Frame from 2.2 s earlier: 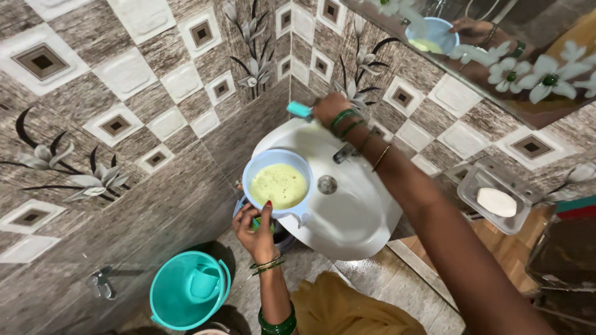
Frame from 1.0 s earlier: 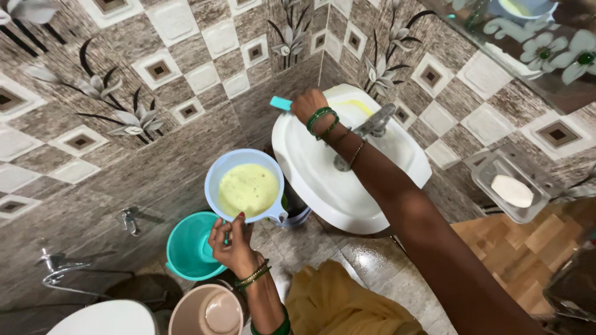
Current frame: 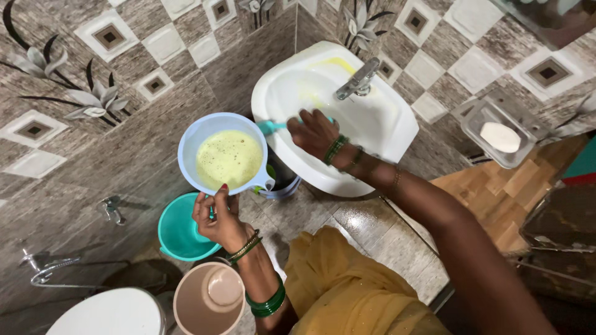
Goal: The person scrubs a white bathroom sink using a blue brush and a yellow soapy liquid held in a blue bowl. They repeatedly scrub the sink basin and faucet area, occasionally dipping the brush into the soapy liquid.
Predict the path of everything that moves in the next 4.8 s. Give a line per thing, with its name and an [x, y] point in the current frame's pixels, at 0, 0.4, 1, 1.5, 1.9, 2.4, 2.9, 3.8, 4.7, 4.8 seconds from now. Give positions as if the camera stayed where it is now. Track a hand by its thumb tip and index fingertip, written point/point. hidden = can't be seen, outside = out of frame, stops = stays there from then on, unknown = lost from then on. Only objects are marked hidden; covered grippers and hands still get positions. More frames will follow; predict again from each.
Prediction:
light blue plastic bowl with handle: [223, 154] [248, 155] [270, 144] [285, 138] [285, 136] stops
turquoise scrub brush: [283, 126] [321, 139] [327, 108] [285, 98] [323, 115] [326, 146] [335, 155] [361, 151] [345, 155] [338, 167]
left hand: [221, 189]/[223, 201] [239, 187]/[239, 196] [258, 173]/[256, 180] [271, 164]/[270, 173] [273, 161]/[271, 170] [273, 161]/[269, 168] [273, 162]/[269, 170] [276, 157]/[270, 167] stops
right hand: [300, 131]/[299, 129] [354, 148]/[340, 145] [330, 124]/[330, 120] [318, 131]/[315, 124] [329, 132]/[329, 132] [328, 149]/[322, 141] [350, 163]/[344, 153] [369, 164]/[367, 155] [356, 166]/[357, 166] [355, 175]/[352, 168]

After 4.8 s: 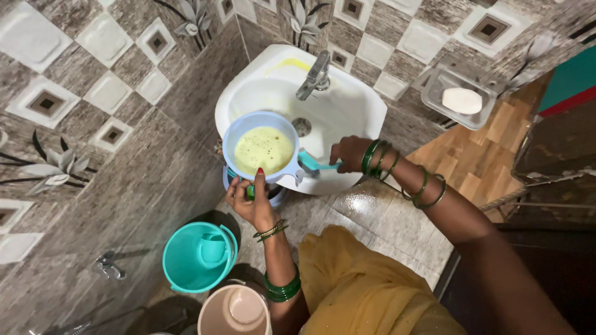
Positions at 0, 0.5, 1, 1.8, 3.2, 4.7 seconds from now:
light blue plastic bowl with handle: [261, 147] [263, 145] [258, 145] [257, 147] [275, 145] [328, 143]
turquoise scrub brush: [323, 166] [323, 105] [280, 151] [276, 147] [321, 131] [364, 91]
left hand: [260, 173]/[256, 184] [261, 172]/[259, 182] [261, 170]/[257, 178] [257, 172]/[252, 180] [267, 171]/[268, 181] [313, 169]/[311, 176]
right hand: [342, 170]/[337, 163] [352, 134]/[347, 117] [294, 148]/[291, 142] [296, 140]/[292, 141] [352, 149]/[348, 136] [381, 110]/[377, 101]

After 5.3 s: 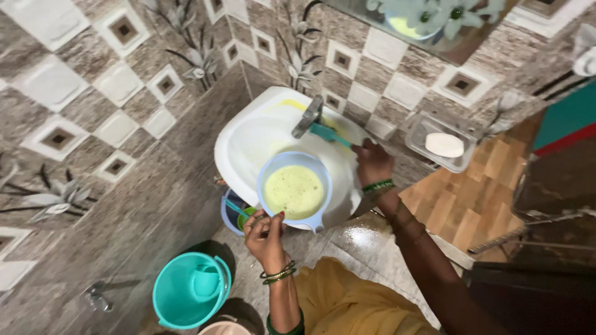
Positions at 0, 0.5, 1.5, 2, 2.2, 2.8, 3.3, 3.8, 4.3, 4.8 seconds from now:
light blue plastic bowl with handle: [294, 188] [297, 193] [299, 191] [298, 193] [297, 192] [251, 196] [240, 196] stops
turquoise scrub brush: [340, 140] [346, 147] [352, 158] [350, 160] [345, 173] [324, 172] [291, 153] [287, 145] [304, 150] [286, 151]
left hand: [280, 216]/[277, 220] [283, 217]/[279, 223] [286, 217]/[282, 222] [283, 220]/[280, 225] [283, 218]/[280, 222] [242, 227]/[242, 234] [230, 223]/[227, 229] [233, 224]/[228, 229] [237, 223]/[231, 230] [237, 226]/[231, 233]
right hand: [362, 156]/[351, 147] [367, 166]/[360, 154] [365, 180]/[365, 170] [367, 179]/[368, 169] [362, 196]/[361, 188] [339, 179]/[335, 180] [307, 166]/[300, 159] [304, 163]/[294, 153] [320, 173]/[311, 158] [303, 164]/[296, 157]

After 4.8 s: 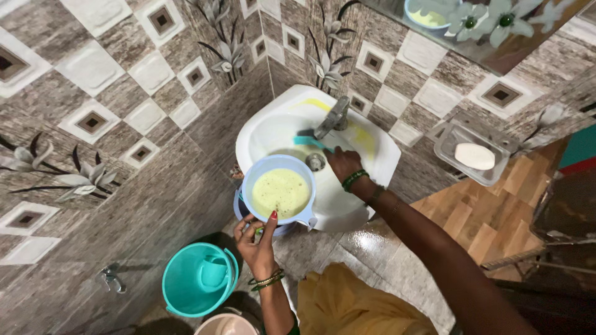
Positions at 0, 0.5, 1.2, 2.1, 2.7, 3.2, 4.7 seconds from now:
light blue plastic bowl with handle: [278, 190] [278, 187] [280, 184] [278, 186] [278, 186] [275, 185] [251, 197]
turquoise scrub brush: [319, 144] [321, 149] [333, 153] [309, 146] [328, 147] [285, 155] [301, 184]
left hand: [274, 219]/[267, 225] [275, 216]/[268, 224] [276, 214]/[269, 221] [274, 215]/[267, 222] [275, 213]/[268, 220] [269, 214]/[267, 222] [247, 227]/[245, 238]
right hand: [335, 159]/[328, 151] [332, 160]/[332, 161] [346, 170]/[339, 160] [315, 160]/[314, 147] [337, 167]/[336, 151] [301, 161]/[296, 154] [324, 186]/[315, 180]

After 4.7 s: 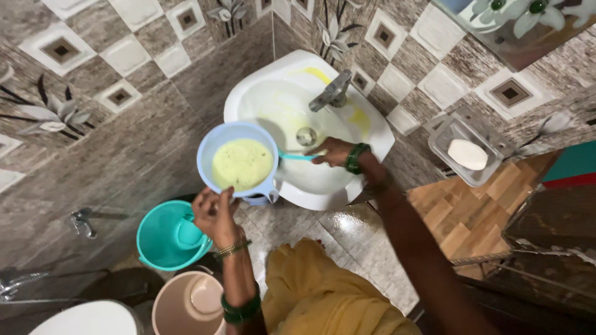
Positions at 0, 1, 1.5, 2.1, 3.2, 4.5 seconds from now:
light blue plastic bowl with handle: [237, 160] [246, 130] [248, 127] [248, 129] [243, 131] [251, 131]
turquoise scrub brush: [292, 157] [323, 127] [326, 183] [317, 136] [252, 131] [283, 132]
left hand: [228, 190]/[225, 201] [234, 154]/[233, 161] [235, 149]/[229, 158] [236, 151]/[230, 162] [235, 157]/[230, 163] [242, 154]/[234, 160]
right hand: [316, 163]/[308, 156] [338, 143]/[331, 134] [349, 194]/[338, 183] [335, 166]/[339, 145] [267, 122]/[270, 126] [311, 136]/[302, 124]

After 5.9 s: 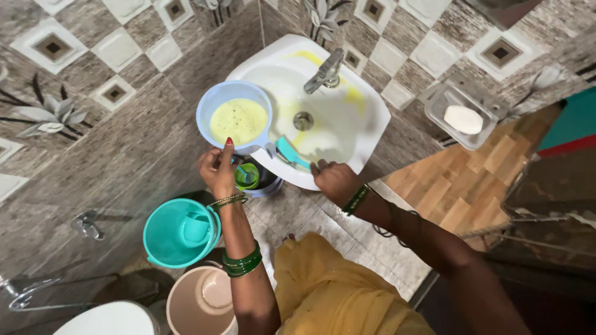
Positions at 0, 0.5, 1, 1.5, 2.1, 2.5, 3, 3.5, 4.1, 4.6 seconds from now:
light blue plastic bowl with handle: [235, 117] [240, 117] [238, 117] [236, 119] [235, 115] [231, 117] [233, 116] [234, 119] [237, 128] [268, 137]
turquoise scrub brush: [301, 161] [307, 136] [336, 132] [289, 146] [310, 166] [295, 183] [285, 175] [278, 170] [310, 194] [373, 194]
left hand: [230, 143]/[229, 154] [235, 139]/[231, 151] [233, 138]/[228, 151] [232, 140]/[224, 149] [229, 141]/[225, 154] [218, 136]/[217, 143] [218, 134]/[217, 142] [221, 139]/[220, 147] [228, 155]/[229, 162] [247, 161]/[248, 166]
right hand: [324, 176]/[322, 168] [314, 152]/[315, 151] [346, 145]/[348, 146] [300, 151]/[296, 144] [340, 176]/[328, 163] [316, 187]/[315, 182] [310, 180]/[306, 175] [301, 176]/[297, 171] [335, 206]/[333, 192] [381, 222]/[386, 212]

